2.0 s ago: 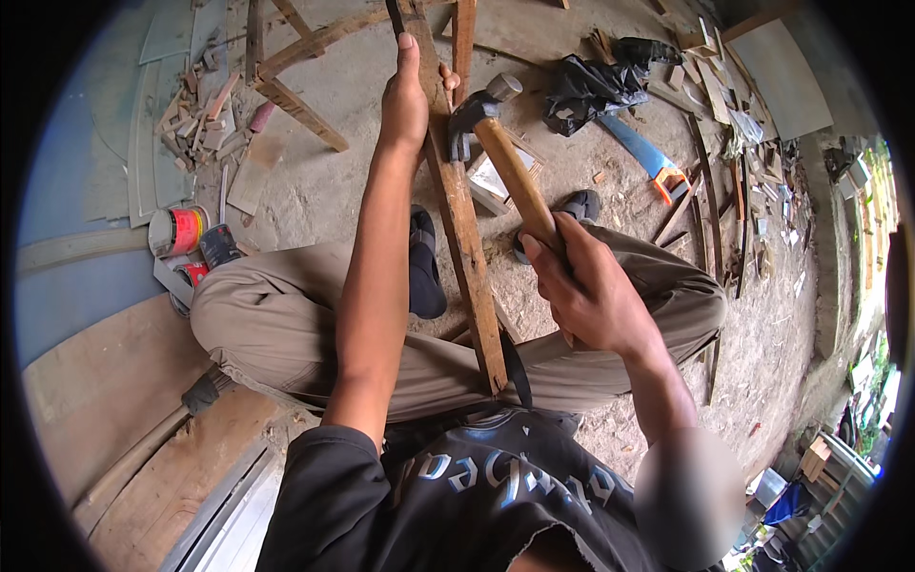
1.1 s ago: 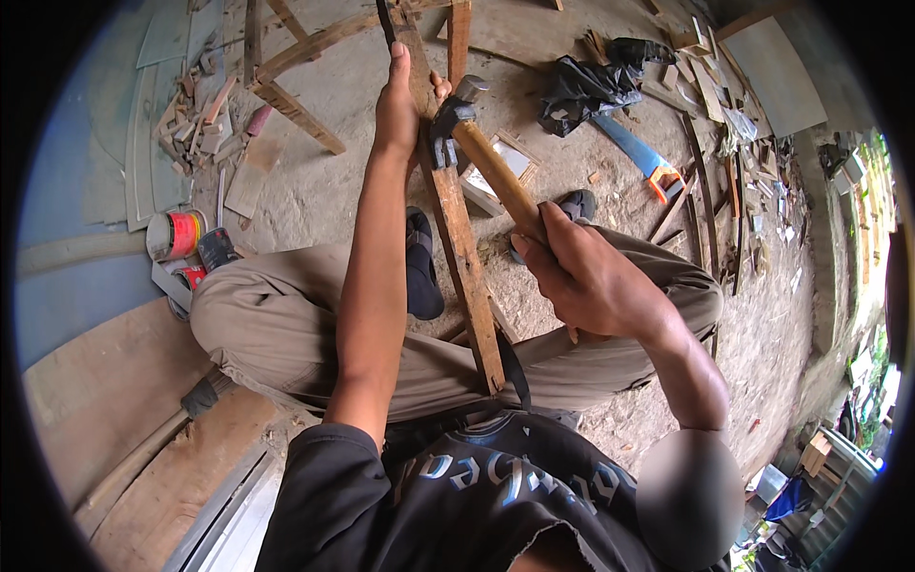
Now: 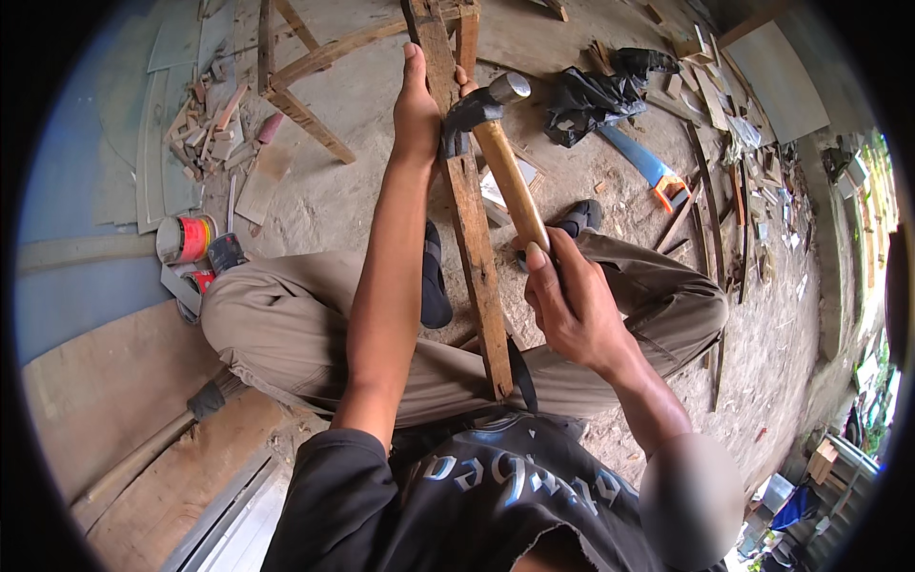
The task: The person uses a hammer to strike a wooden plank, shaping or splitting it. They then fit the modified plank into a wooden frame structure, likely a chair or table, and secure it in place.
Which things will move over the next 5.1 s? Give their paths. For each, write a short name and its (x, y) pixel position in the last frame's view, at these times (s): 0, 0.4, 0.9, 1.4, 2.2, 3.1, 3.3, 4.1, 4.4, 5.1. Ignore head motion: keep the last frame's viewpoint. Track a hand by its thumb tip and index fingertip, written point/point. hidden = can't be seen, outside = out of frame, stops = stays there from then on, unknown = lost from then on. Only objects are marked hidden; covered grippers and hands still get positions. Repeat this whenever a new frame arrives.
long wooden plank: (462, 179) (465, 181) (474, 185) (489, 190) (505, 184) (458, 182) (462, 192) (469, 181) (469, 181) (470, 194)
claw hammer with wooden handle: (513, 189) (510, 187) (528, 195) (546, 208) (560, 213) (546, 298) (577, 314) (528, 214) (522, 210) (510, 238)
left hand: (399, 44)/(459, 71) (415, 56)/(463, 69) (428, 56)/(479, 94) (455, 54)/(503, 98) (488, 47)/(518, 90) (431, 56)/(437, 72) (431, 63)/(457, 94) (430, 45)/(475, 88) (439, 53)/(475, 96) (441, 67)/(473, 109)
right hand: (531, 254)/(531, 254) (531, 253)/(530, 253) (544, 258)/(555, 268) (552, 279)/(556, 293) (562, 292)/(561, 302) (550, 363)/(548, 367) (569, 369)/(556, 381) (529, 283)/(541, 293) (534, 289)/(551, 280) (499, 294)/(511, 292)

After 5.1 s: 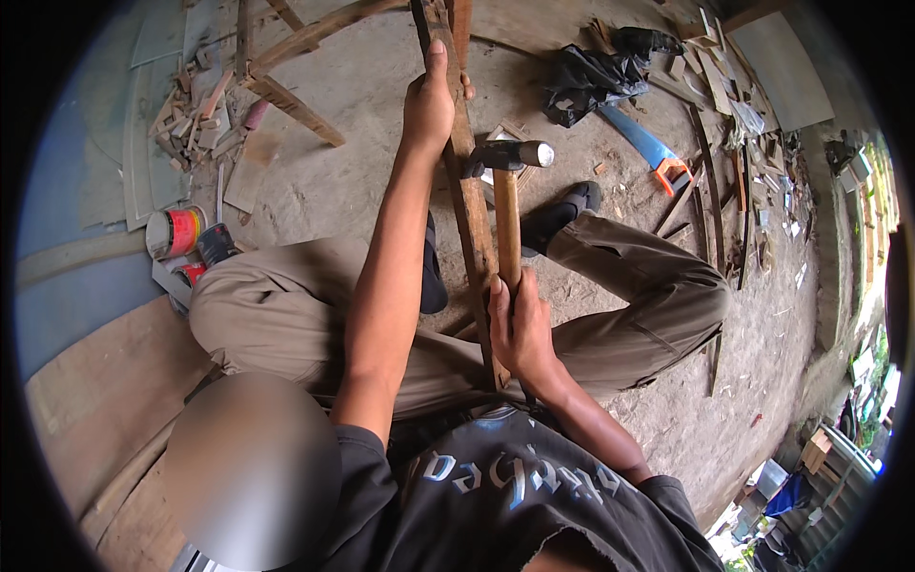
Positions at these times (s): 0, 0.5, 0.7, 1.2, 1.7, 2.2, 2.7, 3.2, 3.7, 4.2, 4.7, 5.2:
long wooden plank: (465, 179) (468, 176) (469, 171) (466, 170) (460, 171) (459, 174) (459, 178) (460, 178) (461, 178) (456, 163) (435, 125) (458, 155)
claw hammer with wooden handle: (508, 226) (528, 189) (531, 183) (526, 180) (521, 192) (513, 196) (504, 204) (502, 208) (504, 208) (613, 171) (621, 230) (599, 230)
left hand: (432, 45)/(467, 88) (434, 34)/(470, 74) (440, 33)/(473, 78) (433, 34)/(470, 78) (432, 38)/(466, 78) (428, 42)/(461, 77) (428, 46)/(455, 78) (432, 48)/(458, 79) (434, 46)/(460, 79) (431, 41)/(454, 75) (320, 25)/(370, 37) (410, 153)/(428, 145)
right hand: (495, 285)/(508, 283) (529, 255)/(531, 271) (547, 256)/(556, 260) (548, 258)/(559, 199) (547, 271)/(554, 224) (503, 244)/(512, 225) (494, 244)/(511, 205) (490, 244)/(506, 199) (489, 241)/(504, 206) (612, 193)/(603, 176) (618, 239)/(622, 230) (582, 242)/(602, 231)

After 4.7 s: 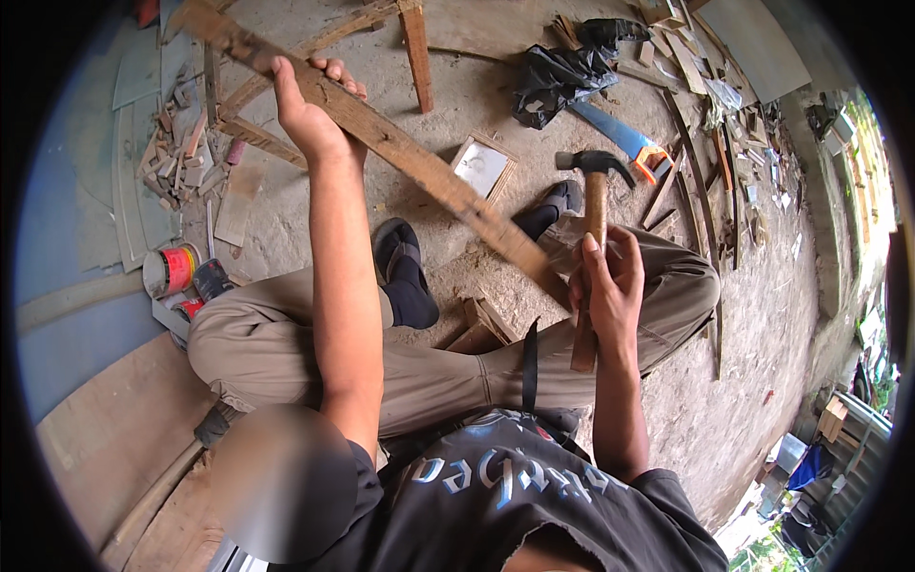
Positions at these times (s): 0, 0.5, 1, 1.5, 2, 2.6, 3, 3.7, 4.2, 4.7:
long wooden plank: (397, 149) (434, 171) (453, 185) (454, 189) (452, 186) (455, 187) (462, 186) (459, 188) (457, 184) (456, 179)
claw hammer with wooden handle: (595, 229) (576, 231) (501, 201) (489, 205) (486, 190) (484, 198) (480, 189) (488, 164) (506, 193) (521, 173)
left hand: (276, 66)/(326, 70) (386, 174)/(405, 164) (437, 198)/(446, 222) (427, 214)/(417, 212) (421, 211)/(419, 211) (427, 209)/(425, 209) (436, 207)/(435, 207) (430, 211)/(429, 213) (425, 215)/(425, 215) (436, 210)/(430, 208)
right hand: (591, 238)/(597, 229) (560, 245)/(580, 231) (498, 221)/(512, 199) (485, 221)/(496, 222) (476, 204)/(487, 202) (483, 211)/(498, 214) (474, 204)/(490, 201) (473, 187)/(481, 175) (500, 209)/(514, 217) (528, 185)/(527, 195)

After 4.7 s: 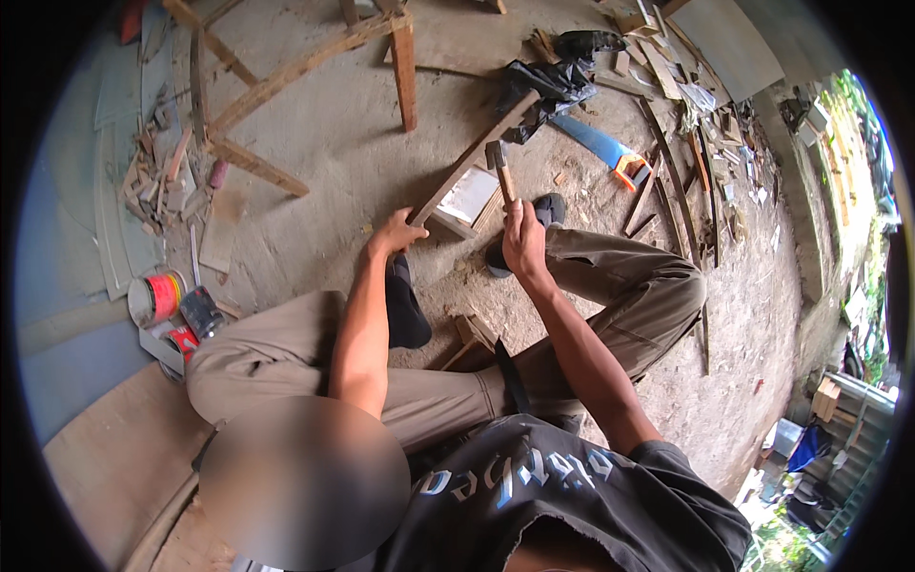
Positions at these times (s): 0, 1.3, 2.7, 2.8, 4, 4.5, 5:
long wooden plank: (440, 197) (515, 163) (492, 128) (492, 125) (510, 172) (492, 159) (497, 151)
claw hammer with wooden handle: (508, 190) (592, 240) (557, 197) (560, 196) (572, 200) (613, 201) (602, 199)
left hand: (422, 230)/(416, 228) (482, 228)/(469, 225) (509, 174)/(507, 177) (509, 174)/(508, 177) (524, 203)/(520, 205) (490, 197)/(517, 197) (487, 208)/(512, 206)
right hand: (515, 202)/(514, 212) (616, 253)/(606, 245) (561, 207)/(547, 213) (559, 207)/(548, 213) (545, 206)/(554, 203) (597, 191)/(595, 198) (588, 194)/(586, 201)

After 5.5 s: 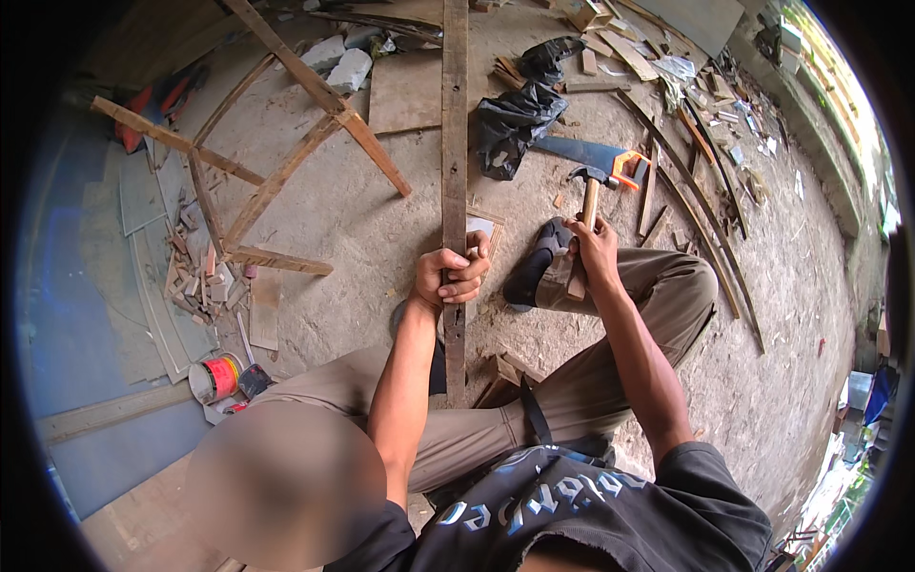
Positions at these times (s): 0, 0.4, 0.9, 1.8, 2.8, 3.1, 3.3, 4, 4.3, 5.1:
long wooden plank: (455, 203) (458, 204) (513, 202) (528, 206) (530, 207) (530, 212) (531, 214) (532, 219) (518, 214) (472, 235)
claw hammer with wooden handle: (588, 214) (587, 215) (588, 151) (589, 181) (596, 171) (595, 173) (595, 174) (598, 175) (597, 175) (551, 188)
left hand: (459, 261)/(480, 254) (462, 268)/(481, 262) (493, 302)/(503, 299) (508, 274)/(527, 284) (513, 235)/(522, 270) (519, 236)/(518, 275) (520, 236)/(518, 274) (525, 236)/(523, 269) (503, 227)/(517, 272) (471, 242)/(482, 270)
right hand: (570, 221)/(574, 223) (563, 216)/(570, 222) (548, 146)/(566, 148) (549, 170)/(569, 174) (559, 172)/(585, 166) (558, 171)/(585, 168) (559, 172)/(584, 169) (570, 178)/(592, 173) (569, 171)/(588, 173) (540, 198)/(552, 194)

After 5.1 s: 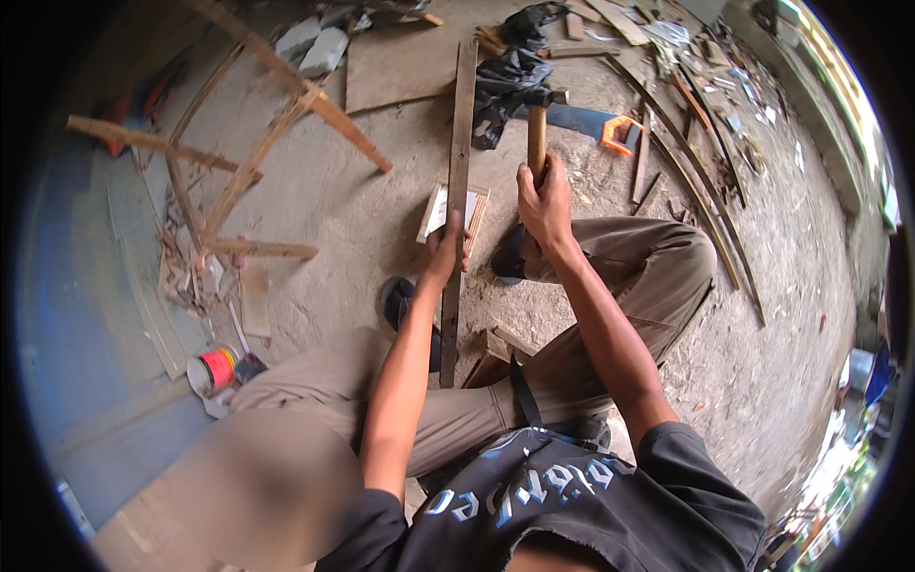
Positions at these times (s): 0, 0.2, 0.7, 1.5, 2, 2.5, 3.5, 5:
long wooden plank: (456, 207) (456, 229) (461, 237) (463, 237) (463, 233) (460, 231) (487, 203) (491, 209)
claw hammer with wooden handle: (536, 154) (497, 186) (478, 215) (480, 202) (481, 209) (488, 194) (533, 170) (533, 169)
left hand: (455, 214)/(468, 243) (458, 237)/(463, 263) (460, 243)/(464, 273) (460, 242)/(466, 270) (460, 240)/(466, 267) (457, 240)/(467, 271) (487, 241)/(469, 205) (500, 241)/(489, 233)
right hand: (524, 166)/(538, 161) (494, 206)/(504, 195) (478, 233)/(485, 226) (476, 220)/(487, 219) (481, 223)/(492, 222) (483, 214)/(494, 215) (495, 176)/(511, 177) (501, 178)/(518, 176)

